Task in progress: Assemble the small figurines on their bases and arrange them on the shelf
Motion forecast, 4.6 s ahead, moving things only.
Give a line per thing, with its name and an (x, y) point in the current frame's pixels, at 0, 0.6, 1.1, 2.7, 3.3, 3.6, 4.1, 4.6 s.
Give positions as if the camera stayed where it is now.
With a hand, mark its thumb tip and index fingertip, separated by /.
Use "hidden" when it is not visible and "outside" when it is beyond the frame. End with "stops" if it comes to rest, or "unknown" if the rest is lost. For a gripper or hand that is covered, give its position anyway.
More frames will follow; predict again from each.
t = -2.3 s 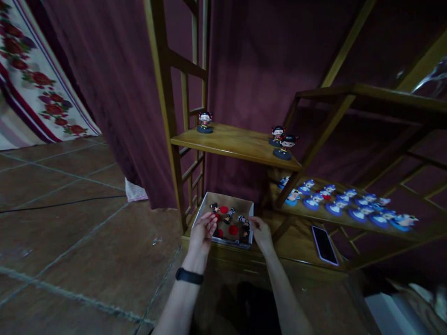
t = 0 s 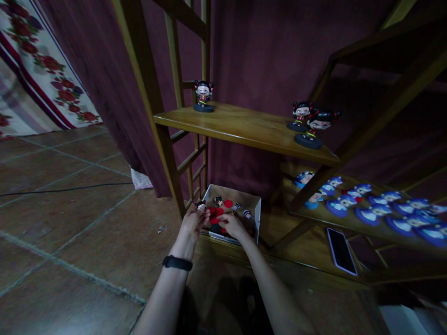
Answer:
small black-haired doll figurine: (201, 207) (207, 209) hidden (243, 209) (242, 208) (242, 208) (237, 209) (235, 211)
round black figurine base: (219, 225) (219, 225) (219, 225) (219, 225) (225, 217) (228, 212) stops
left hand: (207, 208)/(206, 207) (212, 213)/(208, 207) (225, 222)/(230, 218) (219, 215)/(219, 212) (225, 226)/(225, 216) (229, 216)/(226, 211) stops
right hand: (220, 224)/(217, 221) (222, 225)/(224, 221) (233, 214)/(230, 213) (242, 210)/(245, 207) (238, 212)/(241, 207) (238, 211)/(240, 207) (233, 211)/(234, 206) (232, 214)/(232, 208)

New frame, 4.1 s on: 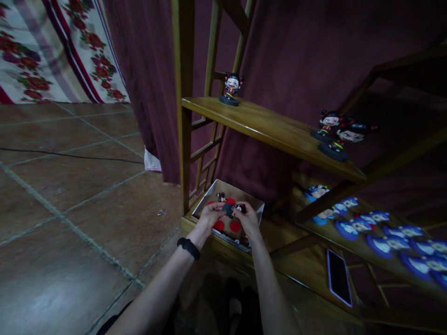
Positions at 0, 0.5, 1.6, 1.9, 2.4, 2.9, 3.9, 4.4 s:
small black-haired doll figurine: (239, 208) (237, 210) (235, 214) (234, 214) (233, 213) (231, 209) (233, 206) (230, 205)

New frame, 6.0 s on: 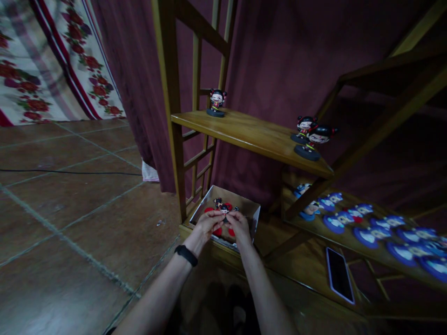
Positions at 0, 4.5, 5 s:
small black-haired doll figurine: (224, 210) (208, 222) (207, 222)
left hand: (226, 217)/(224, 214) (214, 227)/(209, 226) (212, 226)/(206, 226)

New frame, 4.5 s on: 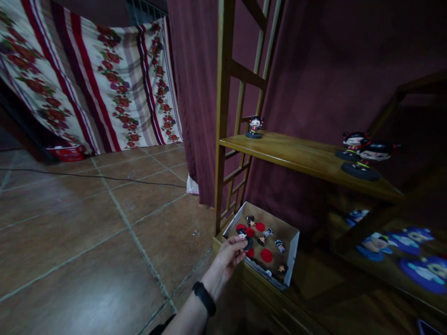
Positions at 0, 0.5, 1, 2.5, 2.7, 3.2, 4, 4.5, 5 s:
small black-haired doll figurine: (243, 237) (242, 238) (237, 242) (247, 300) (246, 302) (248, 300) (248, 297) (251, 296) (251, 300)
round black figurine base: (249, 244) (248, 245) (242, 250) hidden hidden hidden hidden (247, 312) (246, 315)
left hand: (249, 244)/(243, 242) (246, 243)/(241, 241) (243, 249)/(237, 246) (246, 321)/(243, 309) (246, 322)/(242, 311) (246, 312)/(242, 306) (247, 320)/(241, 300) (248, 312)/(244, 293) (247, 313)/(245, 298)

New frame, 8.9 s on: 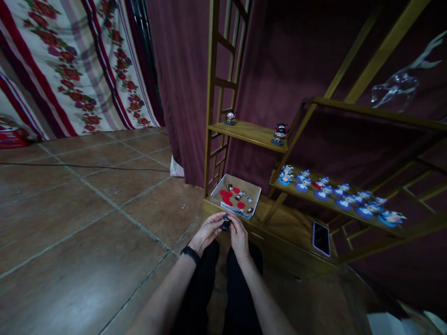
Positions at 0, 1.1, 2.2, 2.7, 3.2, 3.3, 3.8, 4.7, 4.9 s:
round black figurine base: (225, 228) (229, 225) hidden (229, 223) (228, 223) (228, 223) (227, 224) (226, 219) (226, 217)

